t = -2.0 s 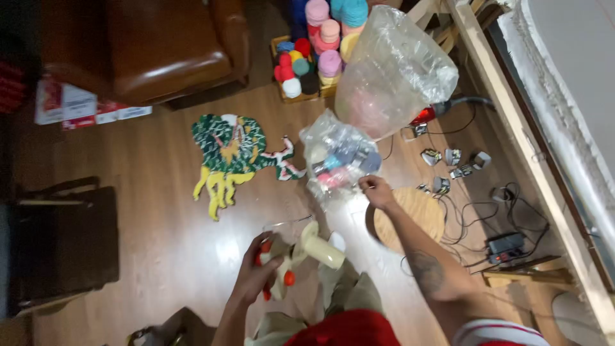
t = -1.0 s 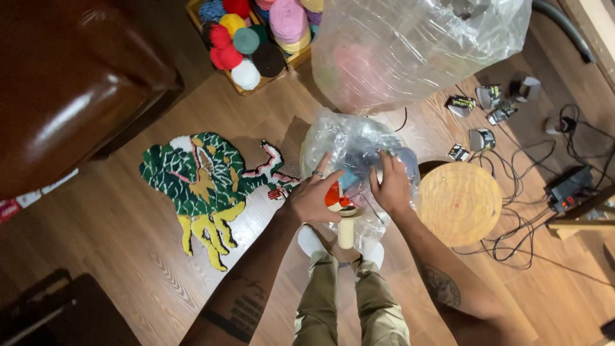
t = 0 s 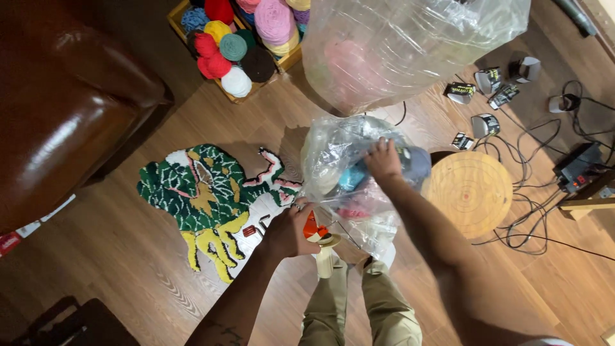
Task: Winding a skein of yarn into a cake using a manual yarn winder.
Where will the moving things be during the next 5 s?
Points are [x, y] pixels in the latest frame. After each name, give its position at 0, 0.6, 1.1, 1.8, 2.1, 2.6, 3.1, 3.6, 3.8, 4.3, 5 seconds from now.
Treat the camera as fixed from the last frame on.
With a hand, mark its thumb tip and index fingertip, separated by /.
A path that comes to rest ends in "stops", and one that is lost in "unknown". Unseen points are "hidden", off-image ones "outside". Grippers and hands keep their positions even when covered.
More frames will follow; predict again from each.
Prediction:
cream and red manual yarn winder: [318, 234] [328, 240] [353, 216] [416, 221] [376, 204] [276, 189] [266, 205] [302, 216] [264, 221] [292, 182] [318, 132]
blue-gray yarn skein: [396, 163] [372, 158] [403, 152] [450, 151] [434, 141] [313, 126] [295, 163] [327, 184] [289, 189] [314, 135] [342, 53]
black paper yarn label: [402, 159] [368, 161] [412, 154] [490, 170] [491, 174] [544, 119] hidden hidden hidden hidden hidden
clear plastic yarn wrapper: [354, 185] [354, 185] [354, 185] [354, 185] [354, 185] [354, 185] [357, 194] [357, 180] [352, 184] [400, 128] [382, 53]
left hand: [315, 251]/[315, 207] [330, 255]/[334, 212] [342, 202]/[349, 163] [404, 216]/[425, 157] [360, 186]/[374, 130] [257, 180]/[257, 154] [251, 184]/[268, 182] [297, 196]/[307, 191] [248, 206]/[267, 191] [279, 160]/[294, 151] [295, 117]/[303, 90]
right hand: [369, 162]/[367, 159] [395, 154]/[413, 130] [429, 169]/[434, 125] [434, 188]/[468, 124] [448, 196]/[476, 139] [516, 137]/[507, 151] [389, 208]/[399, 207] [345, 203]/[359, 175] [317, 212]/[342, 181] [410, 149]/[418, 128] [387, 75]/[387, 61]

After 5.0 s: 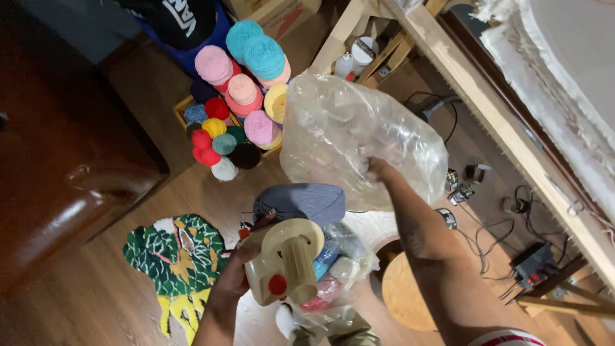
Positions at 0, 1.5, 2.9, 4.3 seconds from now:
cream and red manual yarn winder: [279, 261] outside outside outside
blue-gray yarn skein: [300, 204] outside outside outside
left hand: [257, 252]/[272, 217] outside/[360, 338] outside outside
right hand: [364, 173]/[365, 159] outside unknown

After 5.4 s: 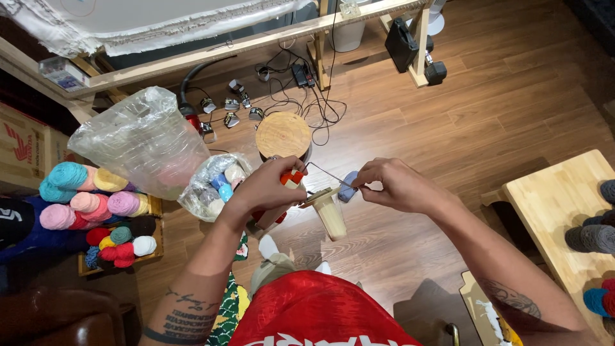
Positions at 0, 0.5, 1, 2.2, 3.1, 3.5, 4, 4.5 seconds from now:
cream and red manual yarn winder: [297, 200] [298, 203] [296, 208] [308, 214] [306, 210] [308, 219] [314, 211] [326, 209]
left hand: [306, 202]/[303, 179] [309, 201]/[301, 182] [304, 201]/[301, 188] [297, 197]/[300, 197] [308, 206]/[314, 184] [307, 210]/[318, 190] [309, 188]/[314, 181] [313, 188]/[317, 182]
right hand: [363, 191]/[358, 193] [361, 191]/[356, 193] [358, 193]/[350, 189] [372, 189]/[370, 181] [357, 225]/[355, 227] [356, 186]/[349, 186] [357, 185]/[353, 182] [355, 174]/[353, 171]

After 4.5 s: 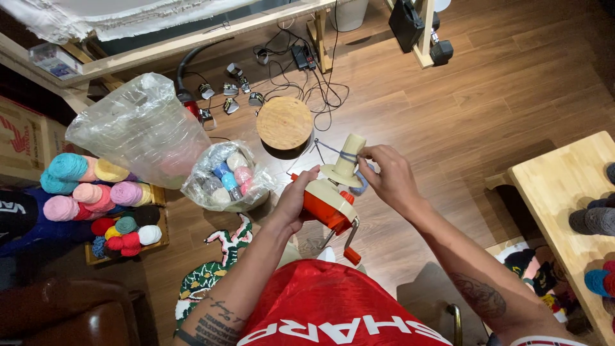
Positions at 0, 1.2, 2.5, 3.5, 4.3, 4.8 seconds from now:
cream and red manual yarn winder: [331, 195] [350, 197] [352, 197] [356, 194] [345, 193] [329, 156]
left hand: [318, 173]/[321, 167] [342, 176]/[331, 177] [340, 174]/[335, 177] [343, 172]/[335, 166] [324, 164]/[353, 173] [314, 154]/[337, 145]
right hand: [361, 158]/[359, 155] [367, 167]/[365, 164] [370, 155]/[369, 154] [381, 154]/[384, 157] [356, 165]/[346, 149] [326, 207]/[324, 216]

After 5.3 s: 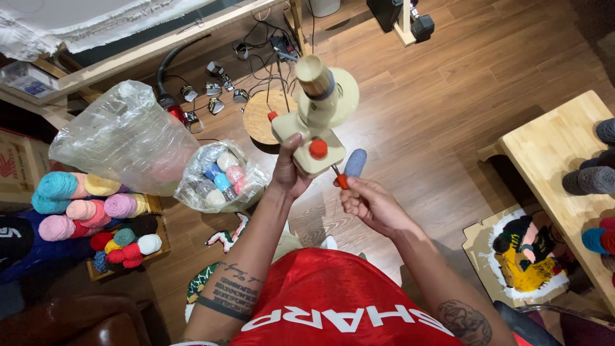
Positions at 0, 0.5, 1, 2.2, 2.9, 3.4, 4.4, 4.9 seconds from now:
cream and red manual yarn winder: [311, 132] [318, 134] [307, 137] [305, 140] [315, 125] [316, 117] [312, 125] [309, 129]
left hand: [301, 134]/[312, 122] [315, 136]/[315, 124] [305, 143]/[302, 133] [307, 144]/[301, 131] [312, 129]/[308, 124] [312, 125]/[305, 120] [313, 125]/[305, 119] [313, 131]/[300, 121]
right hand: [350, 181]/[342, 185] [350, 173]/[353, 168] [358, 154]/[368, 144] [354, 154]/[363, 147] [324, 185]/[334, 180] [320, 179]/[327, 175] [357, 147]/[367, 146] [353, 147]/[363, 143]

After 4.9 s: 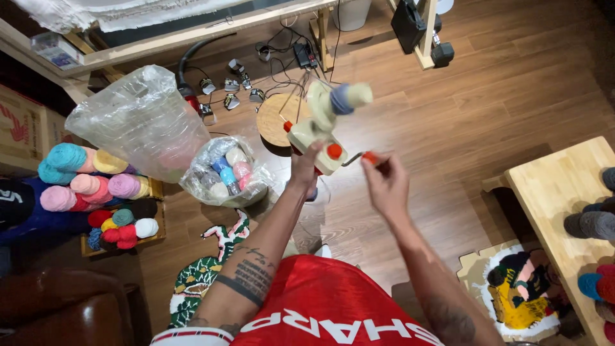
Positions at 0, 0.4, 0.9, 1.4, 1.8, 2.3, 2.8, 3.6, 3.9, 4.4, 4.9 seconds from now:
left hand: [324, 140]/[311, 129] [327, 140]/[319, 133] [325, 142]/[318, 131] [333, 144]/[324, 132] [313, 143]/[305, 133] [331, 143]/[321, 132] [314, 138]/[305, 131] [329, 151]/[311, 141] [327, 143]/[316, 132] [318, 134]/[314, 127] [311, 142]/[308, 136]
right hand: [361, 160]/[371, 158] [369, 158]/[377, 156] [355, 167]/[363, 164] [352, 179]/[356, 179] [314, 197]/[321, 194] [350, 188]/[355, 186] [324, 194]/[332, 193] [365, 164]/[373, 162] [340, 190]/[343, 188] [326, 189]/[332, 188] [319, 191]/[329, 188]

